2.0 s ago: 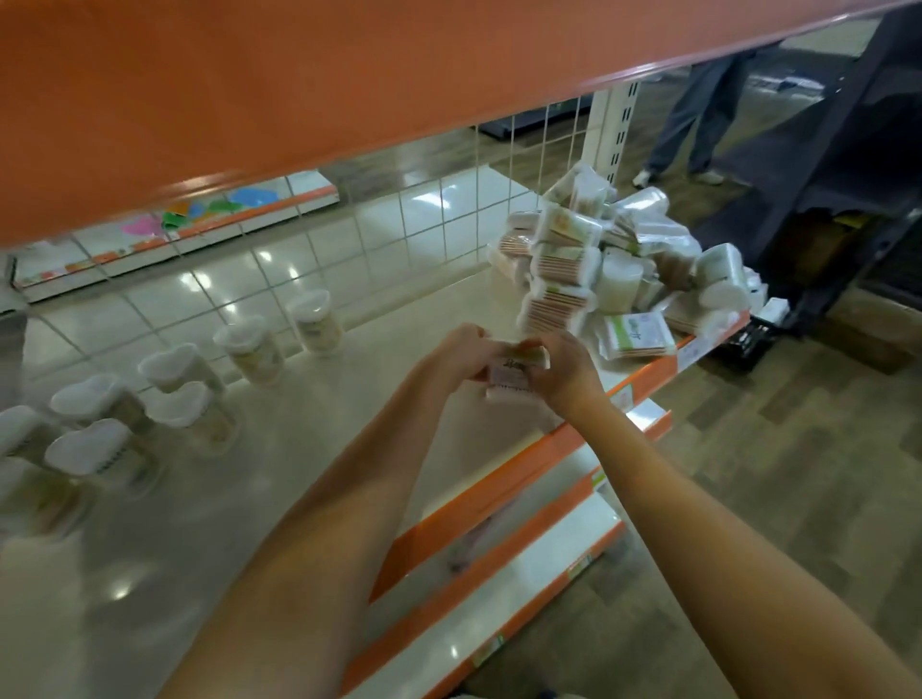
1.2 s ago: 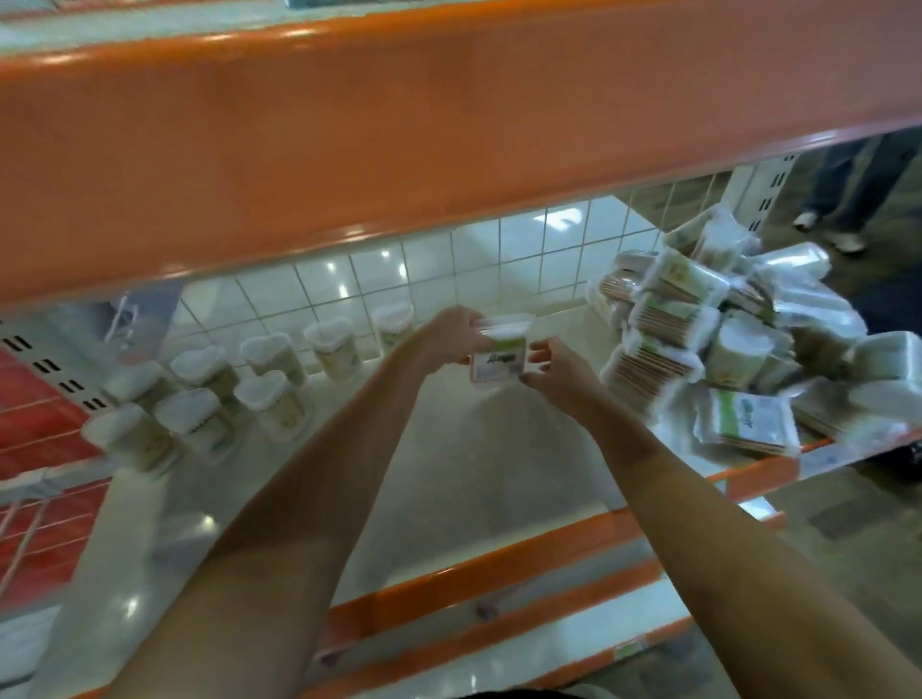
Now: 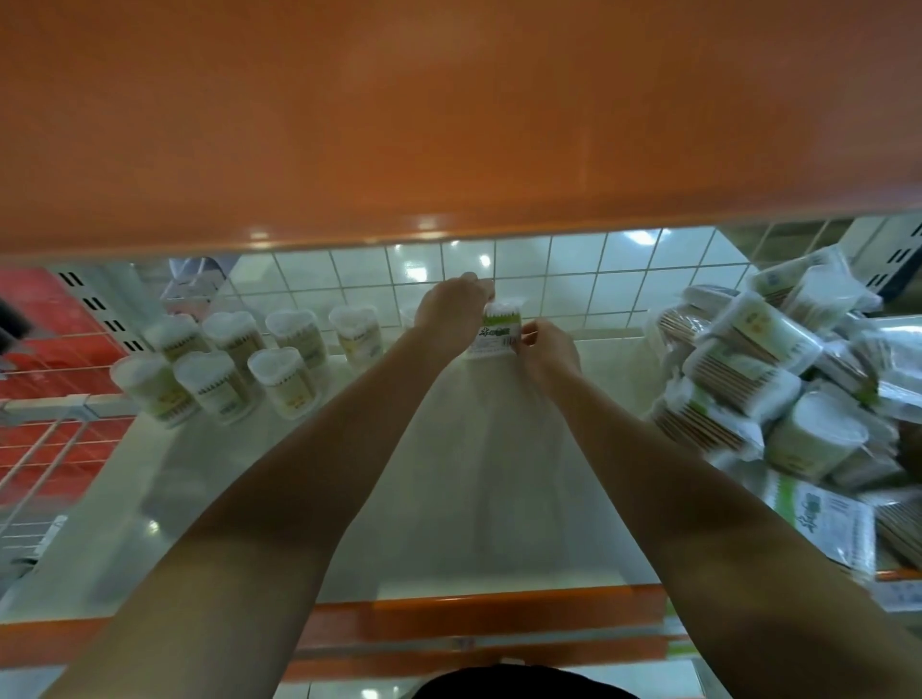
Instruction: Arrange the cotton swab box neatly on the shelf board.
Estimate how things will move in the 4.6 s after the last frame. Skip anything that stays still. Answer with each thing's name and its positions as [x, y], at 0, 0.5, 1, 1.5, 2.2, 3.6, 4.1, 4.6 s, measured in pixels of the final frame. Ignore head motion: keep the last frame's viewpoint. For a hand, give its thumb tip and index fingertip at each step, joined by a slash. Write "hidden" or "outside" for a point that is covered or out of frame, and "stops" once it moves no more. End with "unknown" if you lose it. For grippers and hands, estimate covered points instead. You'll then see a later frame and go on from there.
flat cotton swab pack with green label: [497, 329] [490, 330] [448, 345] stops
flat cotton swab pack with green label: [740, 379] [740, 379] [740, 379] [740, 379] [664, 377] [540, 366] [545, 361] [536, 365]
left hand: [469, 306]/[486, 292] [482, 301]/[489, 271] [573, 316]/[583, 288] [650, 383]/[664, 353] [613, 364]/[624, 325] [543, 345]/[528, 331] [498, 311]/[520, 289] [525, 363]/[561, 341]
right hand: [518, 334]/[521, 332] [533, 336]/[544, 314] [616, 331]/[618, 305] [677, 412]/[692, 384] [676, 357]/[676, 373] [504, 401]/[572, 352] [526, 393]/[561, 355] [530, 399]/[532, 360]

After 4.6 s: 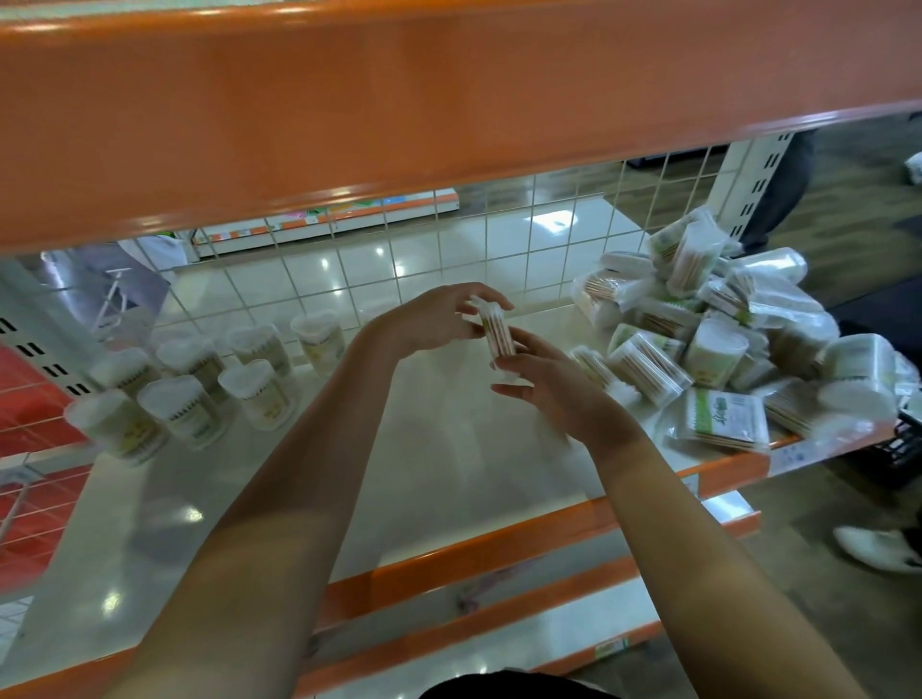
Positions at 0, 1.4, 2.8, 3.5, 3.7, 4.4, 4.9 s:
flat cotton swab pack with green label: [496, 331] [461, 340] [454, 326] [449, 319] stops
heart-shaped cotton swab tub: [567, 403] [567, 403] [567, 403] [567, 403] [567, 403] [532, 388] [508, 378]
left hand: [485, 333]/[512, 309] [450, 335]/[448, 318] [442, 307]/[446, 287] [499, 349]/[497, 332] [516, 370]/[513, 354] [523, 397]/[522, 379] [488, 390]/[485, 374]
right hand: [496, 362]/[490, 331] [472, 356]/[488, 350] [479, 334]/[482, 319] [521, 358]/[527, 337] [534, 374]/[541, 350] [558, 410]/[555, 394] [502, 384]/[515, 357]

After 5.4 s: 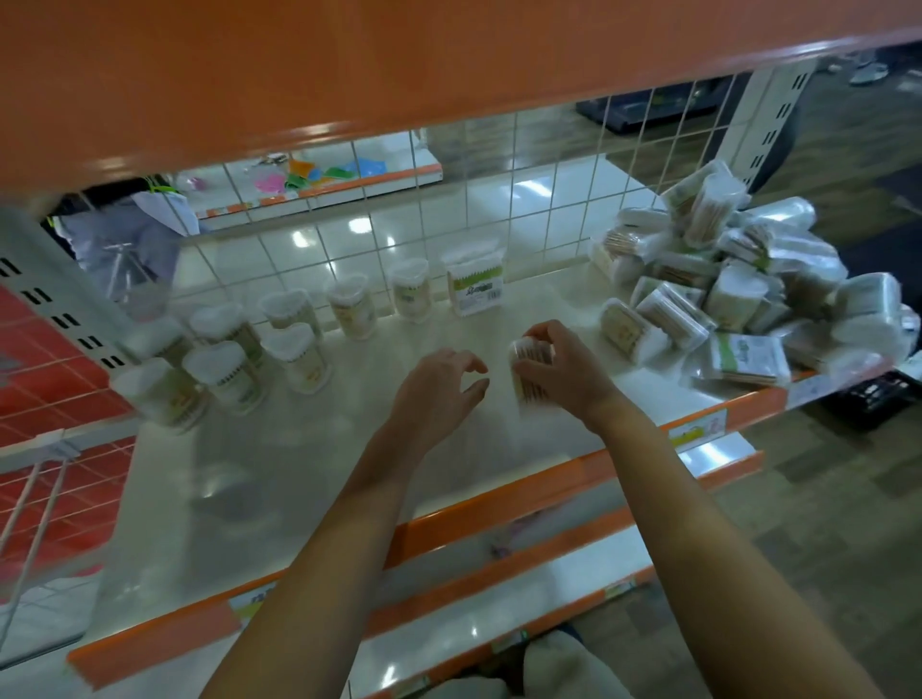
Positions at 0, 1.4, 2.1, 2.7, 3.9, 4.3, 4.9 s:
heart-shaped cotton swab tub: [533, 370] [432, 532] [354, 565] [347, 552] [411, 481] [413, 438] [382, 380]
left hand: [486, 380]/[483, 366] [382, 515]/[395, 515] [350, 551]/[387, 549] [345, 554]/[344, 519] [427, 481]/[397, 413] [423, 427]/[394, 371] [397, 384]/[370, 342]
right hand: [513, 360]/[521, 338] [417, 485]/[414, 460] [363, 504]/[352, 483] [353, 494]/[350, 456] [413, 508]/[424, 446] [428, 462]/[435, 418] [397, 406]/[411, 387]

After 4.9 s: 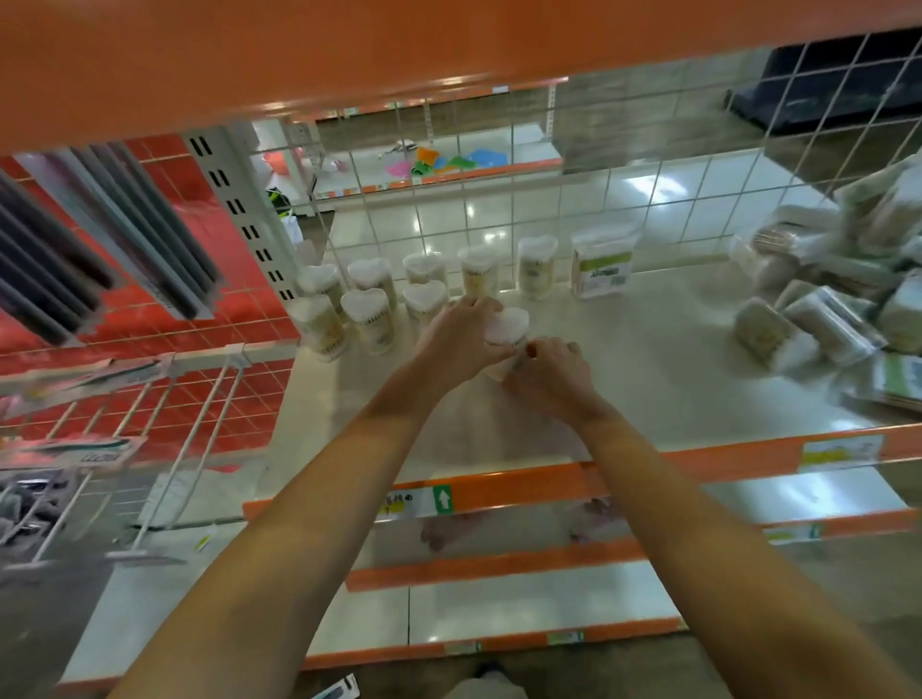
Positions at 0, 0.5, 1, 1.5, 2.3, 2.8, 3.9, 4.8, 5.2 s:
heart-shaped cotton swab tub: [504, 340] [492, 318] [486, 308] stops
left hand: [518, 346]/[497, 305] [499, 319]/[486, 274] [492, 307]/[478, 266] [492, 307]/[477, 264] [523, 301]/[507, 258] [617, 333]/[599, 300] [840, 379]/[829, 350] [882, 406]/[856, 389] [890, 409]/[862, 396]
right hand: [510, 369]/[524, 356] [499, 342]/[515, 329] [489, 333]/[512, 320] [487, 335]/[510, 315] [546, 345]/[554, 325] [653, 345]/[649, 334] [908, 387]/[898, 369] outside outside

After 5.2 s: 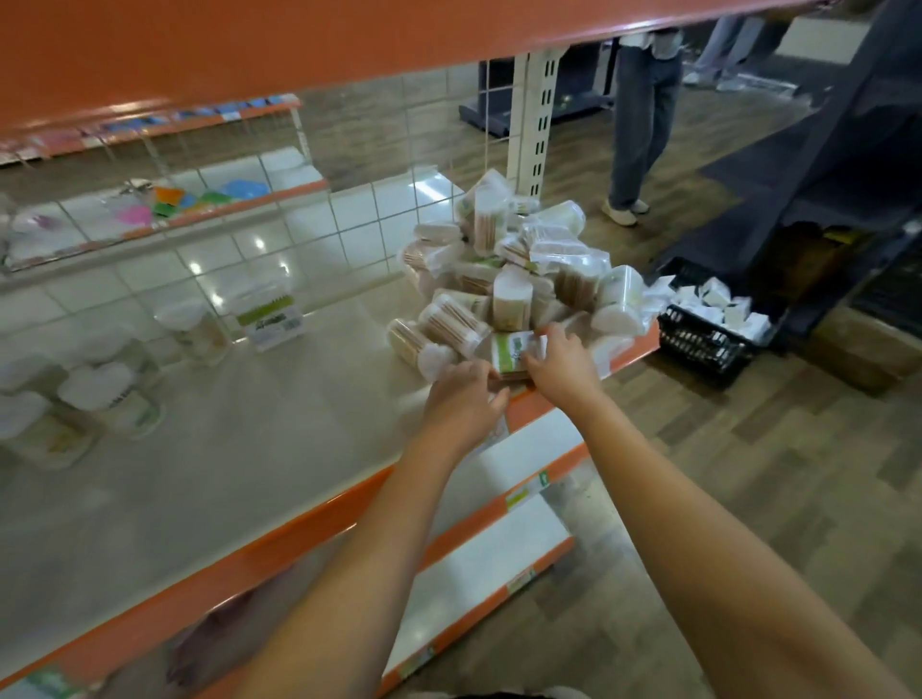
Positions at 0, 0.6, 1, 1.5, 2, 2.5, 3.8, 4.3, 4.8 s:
flat cotton swab pack with green label: [514, 353] [524, 357] [484, 361] [461, 377] [424, 371] [350, 404] [289, 337] [277, 327] [275, 327]
left hand: [505, 387]/[493, 380] [497, 384]/[489, 378] [455, 368]/[465, 371] [445, 369]/[446, 356] [412, 368]/[406, 346] [334, 400]/[325, 382] [264, 335]/[261, 314] [255, 320]/[245, 293] [259, 325]/[242, 283]
right hand: [525, 349]/[541, 334] [552, 351]/[570, 332] [510, 368]/[536, 347] [478, 402]/[480, 380] [447, 396]/[445, 380] [406, 410]/[398, 391] [323, 348]/[323, 341] [312, 327]/[317, 328] [323, 325]/[324, 315]

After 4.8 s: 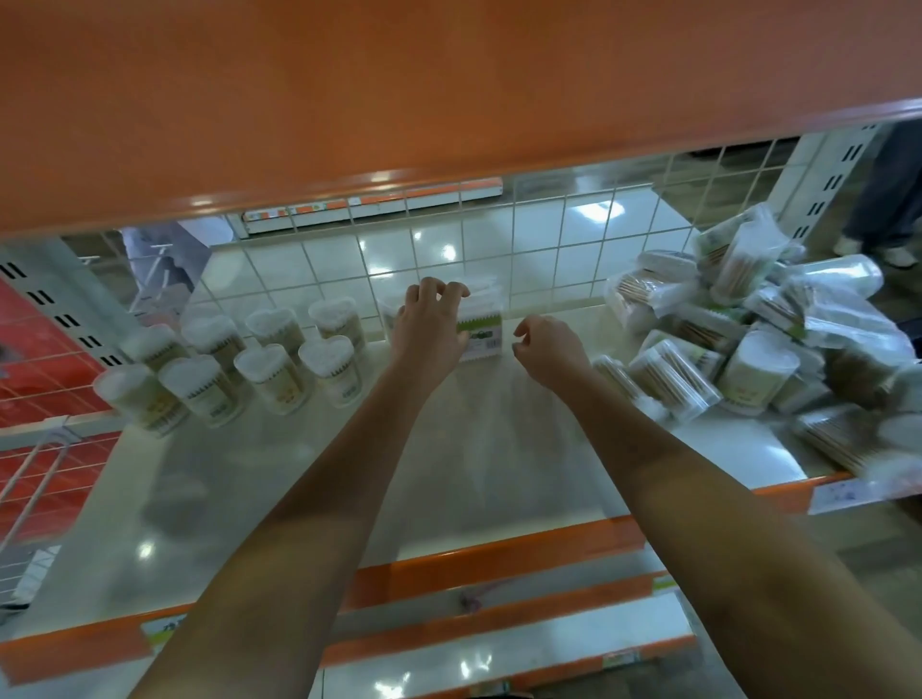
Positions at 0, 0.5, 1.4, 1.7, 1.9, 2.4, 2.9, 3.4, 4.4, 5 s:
heart-shaped cotton swab tub: [625, 386] [624, 402] [623, 431] [622, 451] [616, 462] [578, 540] [417, 602] [334, 624] [335, 580] [431, 515]
left hand: [465, 328]/[460, 284] [509, 347]/[508, 313] [544, 434]/[539, 408] [538, 474]/[530, 451] [528, 493]/[521, 469] [508, 543]/[508, 521] [381, 628]/[400, 610] [317, 647]/[331, 647] [338, 580]/[315, 511] [443, 535]/[405, 466]
right hand: [519, 340]/[519, 328] [592, 368]/[588, 351] [590, 410]/[600, 395] [589, 421]/[600, 408] [586, 431]/[593, 417] [546, 496]/[544, 480] [369, 570]/[362, 567] [291, 607]/[294, 571] [333, 653]/[348, 564] [430, 566]/[441, 500]

